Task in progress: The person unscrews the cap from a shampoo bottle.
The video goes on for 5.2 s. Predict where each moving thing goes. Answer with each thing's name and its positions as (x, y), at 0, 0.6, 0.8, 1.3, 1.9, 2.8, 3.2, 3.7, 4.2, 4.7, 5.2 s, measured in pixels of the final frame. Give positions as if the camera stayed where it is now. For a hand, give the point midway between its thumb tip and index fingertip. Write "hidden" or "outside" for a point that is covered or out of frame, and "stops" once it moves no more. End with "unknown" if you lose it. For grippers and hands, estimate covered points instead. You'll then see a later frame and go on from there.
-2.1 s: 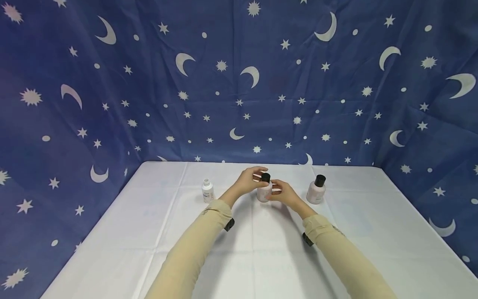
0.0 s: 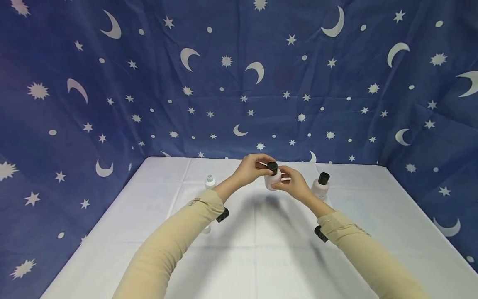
pale pink shampoo bottle: (273, 180) (273, 182) (274, 185) (274, 196) (270, 205) (273, 189) (273, 186) (276, 189) stops
black bottle cap: (273, 168) (272, 166) (272, 171) (268, 181) (262, 186) (265, 172) (263, 169) (267, 173) (267, 179) (266, 178) (266, 173)
left hand: (273, 167) (273, 166) (272, 171) (268, 182) (265, 184) (268, 169) (268, 166) (267, 165) (266, 175) stops
right hand: (271, 177) (272, 179) (272, 183) (271, 194) (267, 200) (270, 182) (269, 180) (273, 184) stops

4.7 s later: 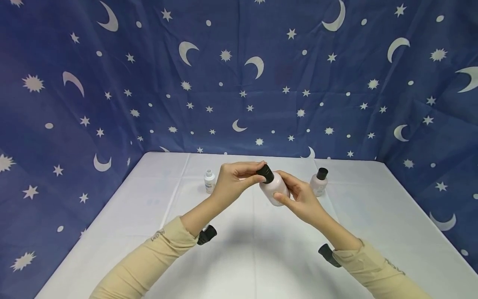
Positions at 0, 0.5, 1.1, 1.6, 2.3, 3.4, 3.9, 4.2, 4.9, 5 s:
left hand: (264, 173) (265, 173) (269, 161) (267, 167) (265, 172) (268, 164) (268, 168) (266, 170) (261, 157) (260, 156)

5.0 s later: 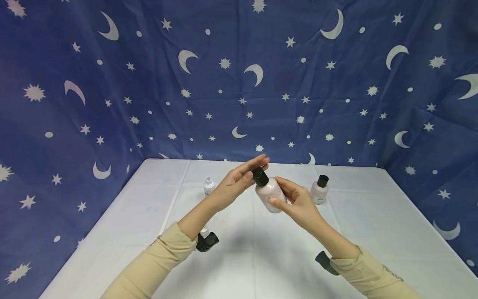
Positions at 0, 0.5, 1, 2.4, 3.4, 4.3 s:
left hand: (259, 164) (259, 172) (259, 172) (258, 172) (254, 167) (255, 177)

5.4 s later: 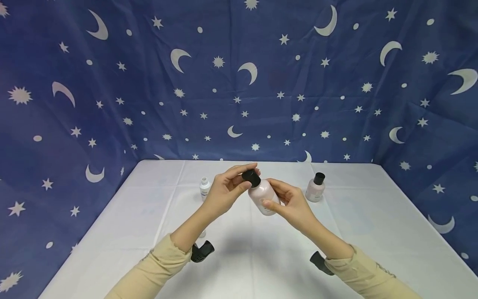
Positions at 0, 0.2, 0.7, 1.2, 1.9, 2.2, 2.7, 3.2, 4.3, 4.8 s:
left hand: (254, 175) (253, 177) (254, 170) (253, 173) (252, 177) (252, 174) (252, 175) (253, 177) (247, 184) (253, 181)

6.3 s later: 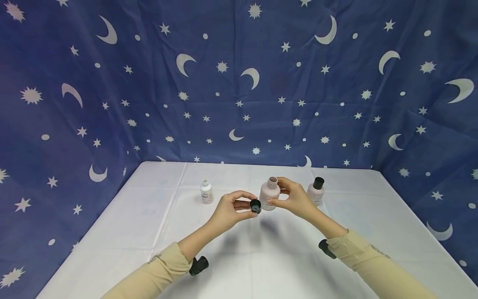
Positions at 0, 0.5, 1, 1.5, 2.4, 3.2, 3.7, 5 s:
pale pink shampoo bottle: (270, 195) (266, 193) (264, 192) stops
black bottle cap: (255, 206) (257, 214) (264, 228) (266, 232) (270, 234) (269, 235) (267, 235) (265, 235)
left hand: (256, 207) (258, 216) (265, 230) (267, 234) (268, 238) (267, 238) (265, 238) (268, 226)

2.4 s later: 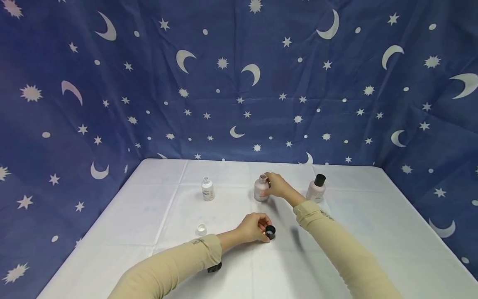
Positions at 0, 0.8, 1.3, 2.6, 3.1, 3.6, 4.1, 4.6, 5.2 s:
left hand: (269, 235) (268, 235) (266, 236) (269, 224) (272, 210) (278, 200) (292, 194) (304, 180) (321, 169)
right hand: (261, 186) (261, 185) (261, 185) (270, 192) (281, 199) (292, 202) (304, 209) (317, 206) (324, 197)

